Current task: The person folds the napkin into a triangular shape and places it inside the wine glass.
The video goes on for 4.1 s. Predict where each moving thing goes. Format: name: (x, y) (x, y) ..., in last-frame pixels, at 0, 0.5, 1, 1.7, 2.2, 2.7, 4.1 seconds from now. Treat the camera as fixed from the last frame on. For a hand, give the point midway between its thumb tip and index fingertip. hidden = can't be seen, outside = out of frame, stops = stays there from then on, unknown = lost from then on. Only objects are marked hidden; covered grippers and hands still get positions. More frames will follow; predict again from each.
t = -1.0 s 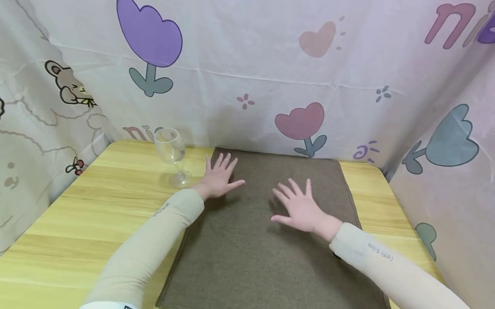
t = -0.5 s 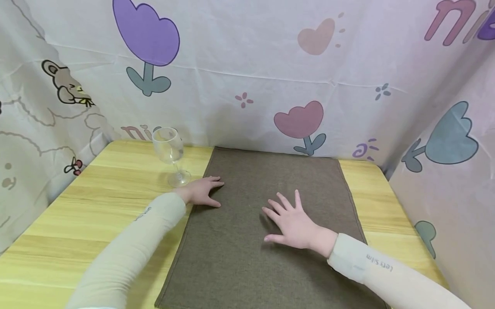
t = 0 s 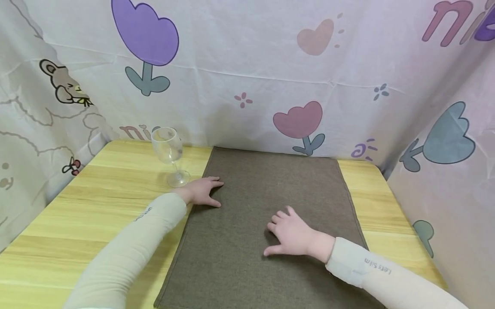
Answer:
brown cloth napkin: (271, 221) (271, 221) (271, 221) (275, 213) (276, 213) (277, 213) (290, 209)
right hand: (262, 244) (261, 260) (253, 279) (273, 227) (269, 244) (254, 263) (277, 199)

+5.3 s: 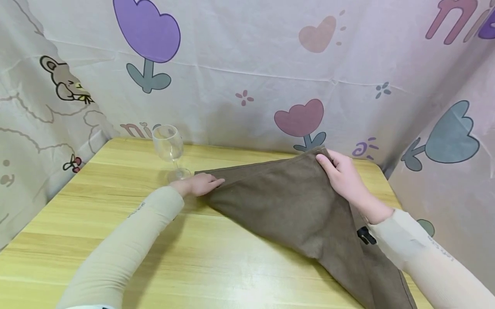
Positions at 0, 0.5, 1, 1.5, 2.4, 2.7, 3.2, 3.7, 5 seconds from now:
brown cloth napkin: (302, 213) (305, 215) (306, 213) (292, 214) (284, 208) (283, 209) (281, 204) (275, 208) (262, 210)
left hand: (216, 185) (199, 200) (211, 191) (200, 199) (202, 191) (203, 192) (201, 195) (210, 195) (204, 196)
right hand: (313, 160) (328, 157) (325, 152) (303, 153) (298, 151) (300, 150) (294, 138) (285, 141) (271, 159)

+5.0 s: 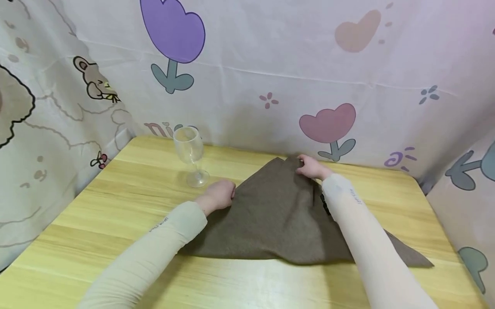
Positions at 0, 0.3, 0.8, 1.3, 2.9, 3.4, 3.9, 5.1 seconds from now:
brown cloth napkin: (282, 219) (285, 226) (281, 222) (279, 223) (285, 222) (284, 221) (290, 231) (283, 229)
left hand: (223, 201) (223, 201) (219, 202) (216, 202) (213, 194) (220, 191) (231, 194) (224, 197)
right hand: (293, 165) (302, 177) (290, 168) (307, 190) (382, 243) (342, 210) unknown

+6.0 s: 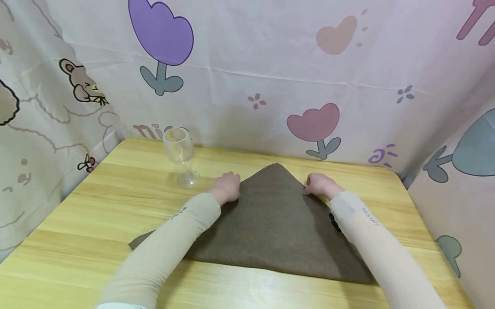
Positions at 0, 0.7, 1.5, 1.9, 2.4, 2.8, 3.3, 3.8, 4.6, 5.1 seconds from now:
left hand: (232, 188) (252, 190) (251, 184) (248, 183) (250, 183) (254, 183) (255, 180) (263, 175) (267, 175) (263, 177)
right hand: (303, 191) (284, 174) (281, 174) (279, 177) (277, 177) (281, 175) (281, 172) (280, 173) (277, 170) (276, 169)

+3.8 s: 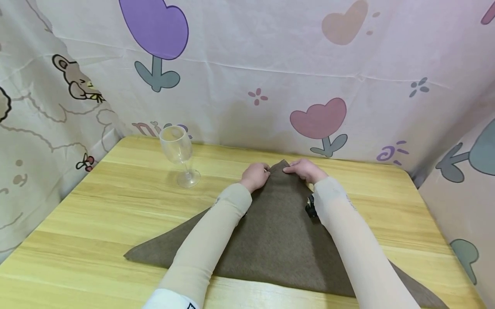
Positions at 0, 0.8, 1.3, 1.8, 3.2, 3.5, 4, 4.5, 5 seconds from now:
left hand: (265, 174) (269, 174) (265, 176) (263, 177) (268, 175) (268, 176) (268, 176) (268, 184) (270, 183)
right hand: (282, 172) (280, 169) (279, 167) (282, 172) (278, 181) (279, 182) (284, 179) (283, 184) (283, 184)

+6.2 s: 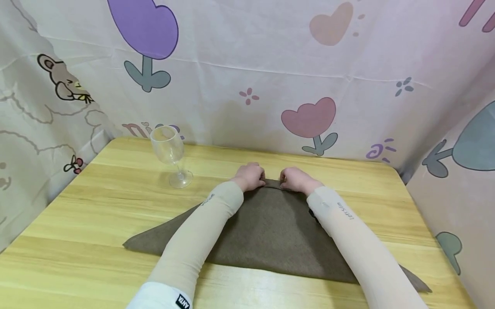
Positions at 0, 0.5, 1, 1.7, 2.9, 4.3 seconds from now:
brown cloth napkin: (271, 230) (271, 228) (271, 223) (272, 222) (272, 217) (275, 211)
left hand: (259, 183) (256, 180) (254, 184) (246, 186) (249, 186) (254, 194)
right hand: (277, 186) (281, 185) (280, 187) (292, 193) (294, 193) (292, 198)

